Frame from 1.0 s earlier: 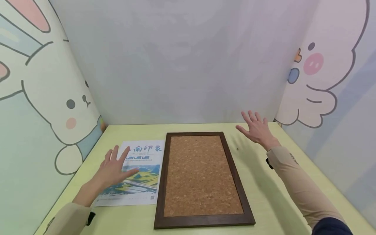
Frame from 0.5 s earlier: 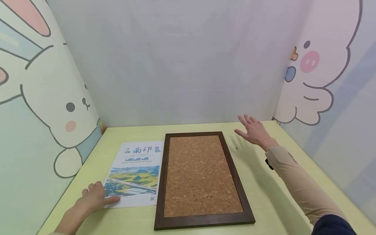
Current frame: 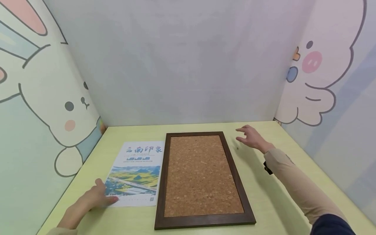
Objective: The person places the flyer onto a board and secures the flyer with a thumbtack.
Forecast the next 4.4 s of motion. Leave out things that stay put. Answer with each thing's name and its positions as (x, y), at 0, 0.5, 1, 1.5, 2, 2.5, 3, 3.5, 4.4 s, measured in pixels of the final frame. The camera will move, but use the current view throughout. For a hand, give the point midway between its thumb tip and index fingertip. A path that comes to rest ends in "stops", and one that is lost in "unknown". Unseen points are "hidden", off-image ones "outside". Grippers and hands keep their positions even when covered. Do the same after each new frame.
printed landscape flyer: (135, 171) (137, 171) (135, 161) (141, 152) (163, 153) (165, 154) (176, 159) (179, 163) (178, 164)
small thumbtack: (237, 148) (237, 148) (237, 148) (237, 148) (237, 148) (237, 148) (237, 148) (237, 148) (218, 141)
right hand: (238, 135) (238, 148) (238, 150) (238, 150) (238, 150) (222, 146) (222, 145) (222, 145) (220, 141)

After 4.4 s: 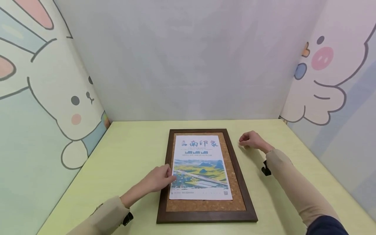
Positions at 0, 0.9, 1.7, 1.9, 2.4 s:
small thumbtack: (239, 144) (210, 130) (199, 134) stops
left hand: (172, 182) (183, 180) unknown
right hand: (241, 144) (210, 130) (199, 134) (198, 135) (198, 137)

